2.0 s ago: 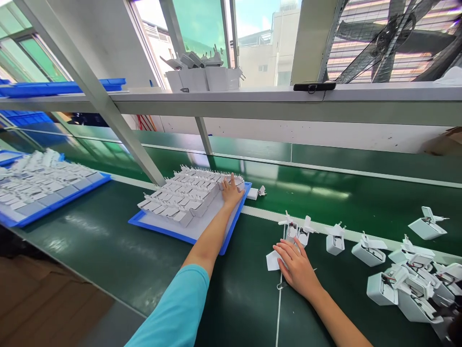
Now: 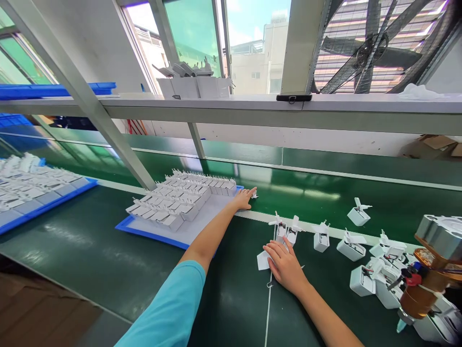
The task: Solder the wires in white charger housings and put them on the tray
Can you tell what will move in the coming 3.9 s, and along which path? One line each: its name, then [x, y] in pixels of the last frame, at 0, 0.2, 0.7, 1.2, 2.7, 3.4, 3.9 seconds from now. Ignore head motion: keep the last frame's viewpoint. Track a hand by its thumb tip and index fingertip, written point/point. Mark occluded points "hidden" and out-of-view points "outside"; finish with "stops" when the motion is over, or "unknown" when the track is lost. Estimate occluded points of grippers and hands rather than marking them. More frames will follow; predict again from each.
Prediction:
white charger housing: [253, 194] [252, 198] [244, 252] [245, 261] [255, 277] [256, 278] [263, 290]
orange pneumatic glue dispenser: [430, 284] [430, 284] [430, 284] [431, 276] [310, 230] [310, 234] [310, 239]
left hand: [248, 206]/[256, 188] [252, 205]/[257, 184] [241, 265]/[246, 224] [245, 271]/[253, 248] [263, 288]/[262, 274] [261, 288]/[264, 278] [277, 302]/[276, 277]
right hand: [272, 256]/[263, 248] [271, 256]/[263, 249] [299, 253]/[295, 243] [389, 286]/[399, 267] [273, 244]/[289, 245] [264, 246]/[286, 246] [264, 249]/[283, 247]

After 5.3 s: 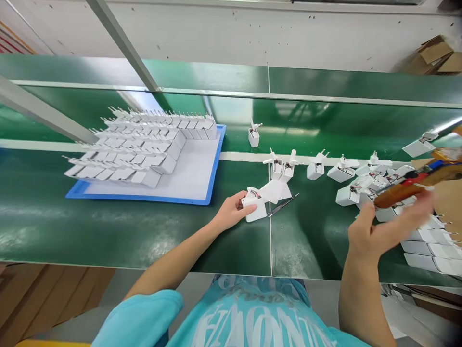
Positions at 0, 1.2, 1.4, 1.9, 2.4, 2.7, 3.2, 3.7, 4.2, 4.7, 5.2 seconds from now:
white charger housing: [254, 206] [254, 207] [258, 212] [259, 213] [259, 213] [260, 213] [259, 213] [255, 207] [257, 216] stops
black tweezers: [284, 204] [284, 204] [284, 204] [284, 204] [284, 204] [284, 204] [281, 207] [295, 199] [294, 238] [291, 239] [290, 234]
white wiping cloth: [275, 191] [275, 191] [275, 191] [275, 191] [287, 173] [277, 164] [280, 181] stops
white charger housing: [254, 137] [260, 166] [272, 169] hidden hidden hidden hidden hidden hidden hidden hidden
pair of white charger housings: [282, 170] [282, 170] [282, 170] [305, 172] [301, 175] stops
left hand: [256, 207]/[256, 203] [257, 212]/[256, 207] [259, 218]/[258, 211] [261, 221]/[258, 215] [261, 221]/[259, 214] [261, 221]/[260, 214] [262, 222]/[260, 213] [257, 215]/[256, 207] [261, 224]/[254, 219] [260, 225]/[255, 218] [260, 223]/[261, 211]
right hand: [359, 206]/[433, 201] [262, 173]/[260, 158] [276, 175]/[272, 159] [289, 174]/[286, 164] [285, 168]/[286, 170] [280, 161]/[279, 163] [293, 202]/[283, 201] [286, 201]/[288, 197] [275, 226]/[276, 233] [272, 225]/[277, 235] [273, 227]/[275, 232]

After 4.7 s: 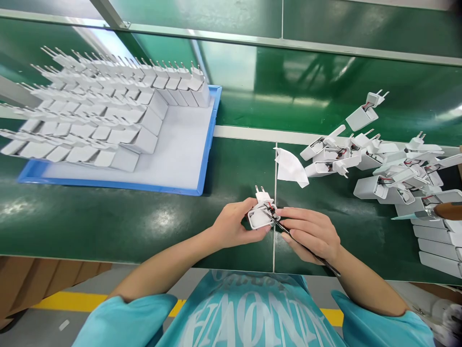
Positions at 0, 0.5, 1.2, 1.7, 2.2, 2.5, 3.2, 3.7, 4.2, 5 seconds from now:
white charger housing: [261, 214] [264, 216] [267, 215] [258, 213] [259, 214] [251, 199] [250, 196] [251, 199] [252, 201] [166, 155]
black tweezers: [305, 248] [305, 243] [314, 237] [325, 206] [320, 209] [319, 209] [314, 205] [316, 203] [326, 197] [328, 191]
left hand: [266, 225]/[259, 214] [266, 224]/[267, 208] [268, 222]/[271, 208] [263, 215]/[264, 206] [264, 216]/[265, 208] [252, 210]/[249, 202] [251, 197]/[258, 189] [256, 204]/[260, 194] [257, 206]/[257, 195] [189, 152]/[170, 135]
right hand: [282, 233]/[289, 246] [284, 236]/[287, 244] [292, 235]/[296, 239] [311, 205]/[315, 201] [303, 207]/[305, 203] [303, 206]/[304, 203] [298, 203]/[298, 201] [301, 200]/[300, 199] [307, 193]/[306, 192] [312, 192]/[321, 201]

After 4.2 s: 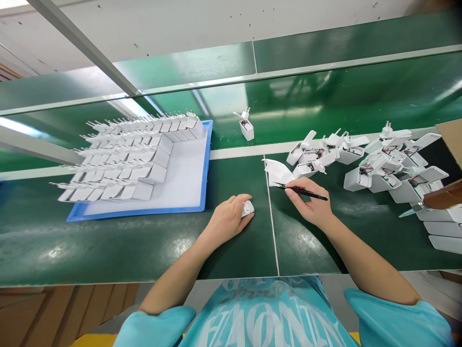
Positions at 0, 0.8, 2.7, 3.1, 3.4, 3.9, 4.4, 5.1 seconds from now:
white charger housing: [247, 208] [173, 180] [172, 188] stops
white charger housing: hidden hidden [227, 222] [219, 273] [260, 212] [259, 201] [256, 208] [259, 211]
orange pneumatic glue dispenser: [446, 197] [446, 197] [446, 197] [446, 197] outside [361, 134] [367, 143] [355, 142]
black tweezers: [302, 192] [311, 189] [322, 208] stops
left hand: [252, 212]/[251, 202] [189, 175]/[174, 165] unknown
right hand: [288, 192]/[286, 191] [299, 191]/[310, 198] [250, 219]/[252, 189] outside [420, 183]/[432, 155] [274, 177]/[309, 152] [259, 187]/[303, 170] [273, 179]/[305, 160]

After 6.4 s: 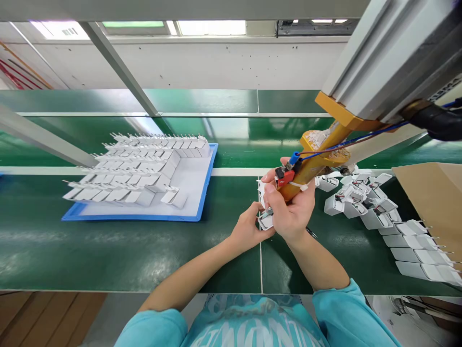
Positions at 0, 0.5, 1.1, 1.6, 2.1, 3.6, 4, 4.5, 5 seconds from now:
white charger housing: [266, 220] [265, 214] [245, 224] [245, 226] [241, 216] [244, 221] [243, 221] [242, 228] [243, 231]
orange pneumatic glue dispenser: [310, 168] [317, 160] [372, 178] [399, 205] stops
black tweezers: [311, 233] [311, 233] [311, 233] [311, 233] [296, 221] [274, 235] [287, 232] [286, 222] [265, 234]
left hand: [275, 227]/[269, 215] [270, 223]/[263, 214] [248, 225]/[249, 219] [247, 227]/[248, 222] [246, 226]/[248, 213] [248, 231]/[251, 215] [247, 231]/[250, 216] [245, 229]/[248, 226] [247, 234]/[247, 228]
right hand: [264, 187]/[280, 167] [269, 186]/[285, 168] [317, 186]/[340, 171] [320, 224]/[338, 210] [293, 221]/[292, 218] [263, 235]/[260, 228] [278, 232]/[281, 224] [278, 224]/[280, 219] [259, 233]/[253, 237]

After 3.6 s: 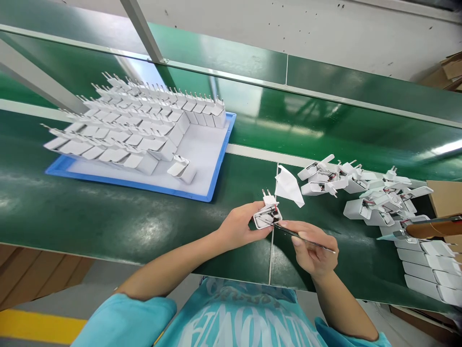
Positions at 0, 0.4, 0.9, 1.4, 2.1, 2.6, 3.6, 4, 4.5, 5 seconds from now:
white charger housing: [266, 215] [265, 215] [264, 223] [263, 225] [263, 227] [262, 207] [257, 200] [260, 200] [259, 206] [259, 207]
black tweezers: [305, 239] [321, 239] [318, 226] [288, 232] [285, 241] [289, 236] [297, 204] stops
left hand: [269, 226]/[272, 207] [268, 226]/[271, 208] [267, 224]/[267, 219] [268, 229]/[265, 220] [267, 229]/[265, 222] [256, 210]/[272, 208] [266, 207]/[264, 193] [259, 205]/[266, 195] [266, 211]/[267, 201] [262, 214]/[264, 200]
right hand: [293, 237]/[301, 235] [312, 238]/[327, 235] [311, 227]/[322, 226] [284, 232]/[280, 237] [279, 235]/[275, 237] [289, 226]/[286, 228] [295, 214]/[292, 209] [295, 211]/[292, 206] [298, 210]/[294, 203] [299, 208]/[294, 202]

